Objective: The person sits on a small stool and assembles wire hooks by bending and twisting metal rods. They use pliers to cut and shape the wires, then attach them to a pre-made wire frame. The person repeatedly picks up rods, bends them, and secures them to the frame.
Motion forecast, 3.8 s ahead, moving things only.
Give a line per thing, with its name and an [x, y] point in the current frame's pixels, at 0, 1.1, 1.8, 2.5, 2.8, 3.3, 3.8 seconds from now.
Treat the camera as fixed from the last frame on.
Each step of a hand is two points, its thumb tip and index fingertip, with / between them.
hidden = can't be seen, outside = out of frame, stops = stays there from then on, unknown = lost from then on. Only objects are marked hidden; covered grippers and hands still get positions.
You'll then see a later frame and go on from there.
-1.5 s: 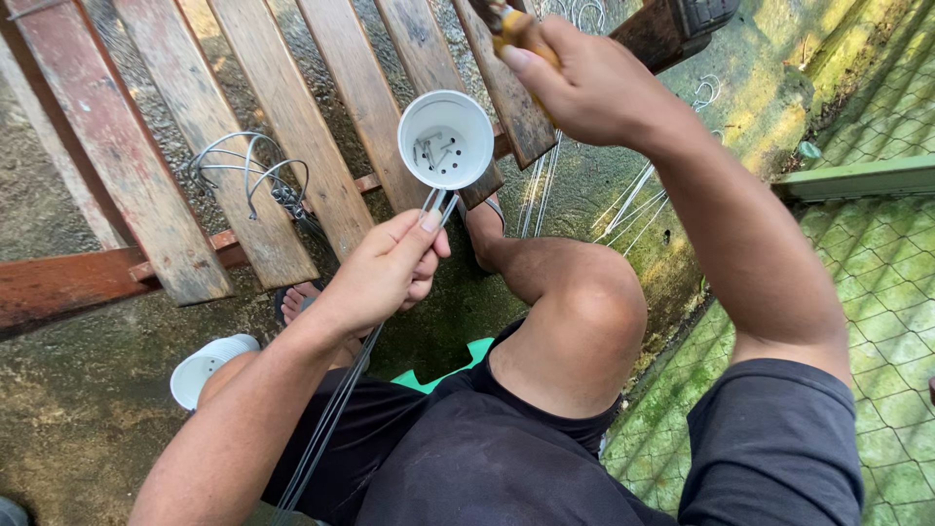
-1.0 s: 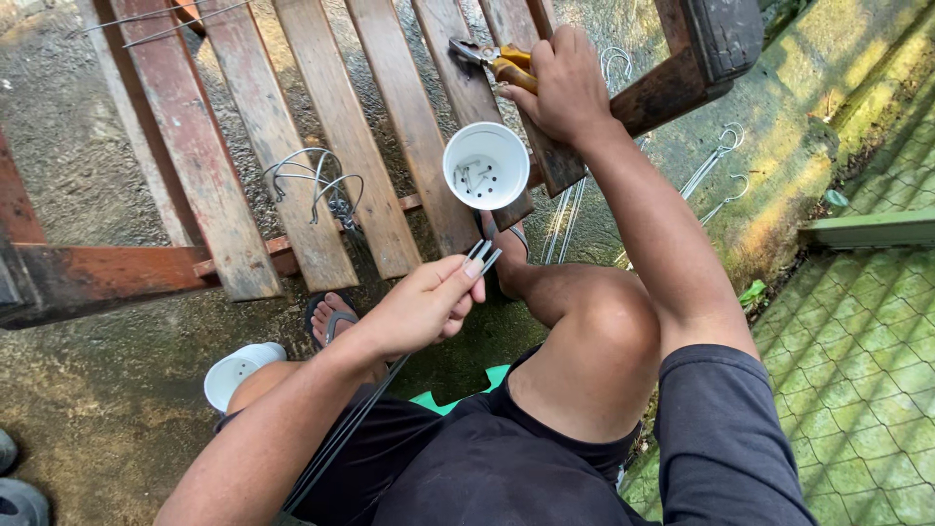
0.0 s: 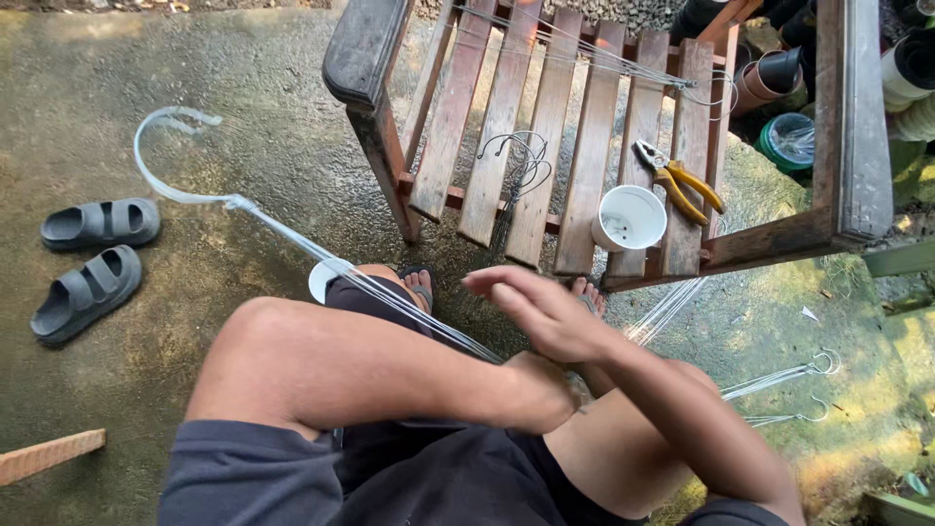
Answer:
bunch of hooked wire hangers: [324, 257] [568, 172] [482, 145] [516, 156] [558, 180] [576, 196] [597, 203]
single hooked wire hanger: hidden hidden hidden [526, 143] [607, 105] [630, 119] [664, 144]
left hand: [546, 414]/[547, 411] [559, 169]/[563, 120] [481, 116]/[507, 118] [516, 169]/[541, 168] [552, 193]/[577, 193] [582, 206]/[597, 212] [604, 212]/[622, 217]
right hand: [501, 290]/[476, 280] [560, 248]/[538, 239] outside [538, 137]/[534, 125] [617, 114]/[610, 114] [636, 123]/[623, 118] [697, 107]/[675, 108]

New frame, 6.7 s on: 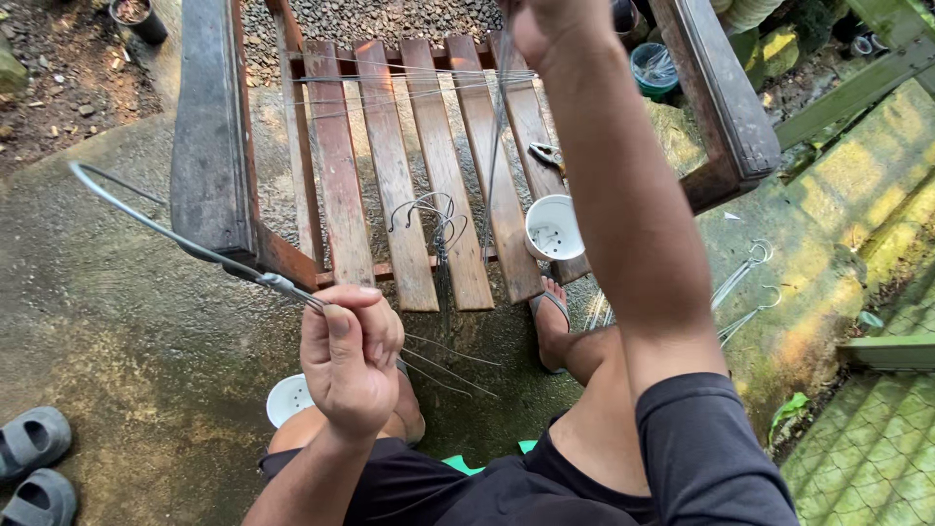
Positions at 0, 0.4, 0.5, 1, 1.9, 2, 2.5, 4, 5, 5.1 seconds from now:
bunch of hooked wire hangers: [314, 302] [321, 299] [323, 297] [348, 295] [368, 285] [356, 271] [347, 227] [463, 265] [510, 282] [514, 284]
single hooked wire hanger: hidden [418, 26] [397, 31] [442, 44] [454, 74] stops
left hand: [336, 318]/[368, 302] [344, 314]/[375, 298] [347, 311]/[377, 296] [372, 310]/[401, 300] [387, 298]/[414, 288] [379, 285]/[405, 274] [356, 231]/[380, 229] [459, 274]/[490, 267] [509, 298]/[535, 290] [513, 300]/[541, 294]

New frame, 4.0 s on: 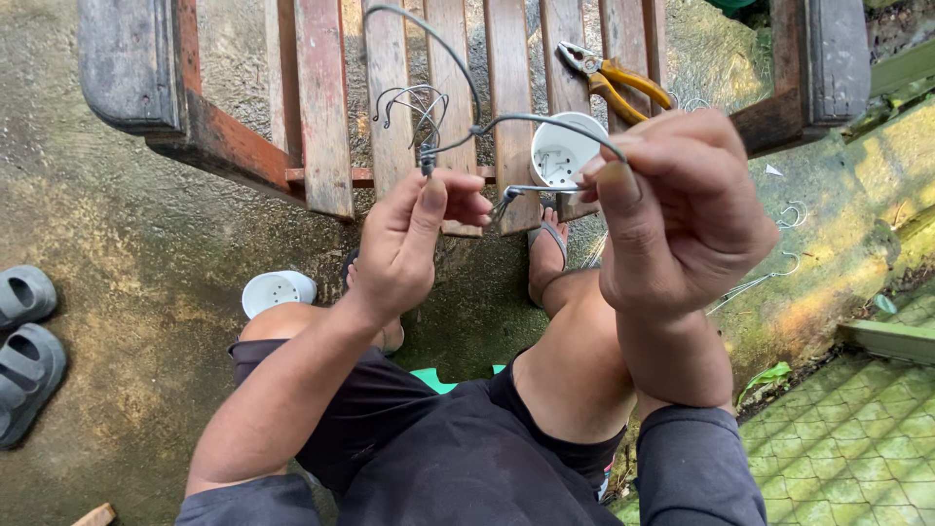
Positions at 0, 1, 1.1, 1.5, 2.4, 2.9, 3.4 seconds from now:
bunch of hooked wire hangers: [430, 178] [489, 208] [493, 211] [506, 216] [500, 217] [502, 217] [386, 144]
left hand: [428, 188]/[471, 186] [487, 227]/[520, 221] [490, 230]/[526, 227] [498, 239]/[527, 252] [503, 241]/[527, 235] [499, 240]/[528, 235] [382, 133]/[423, 134]
right hand: [613, 181]/[627, 158] [512, 219]/[516, 202] [514, 221]/[515, 204] [523, 225]/[521, 208] [522, 230]/[516, 213] [521, 229]/[519, 217] [436, 247]/[417, 242]

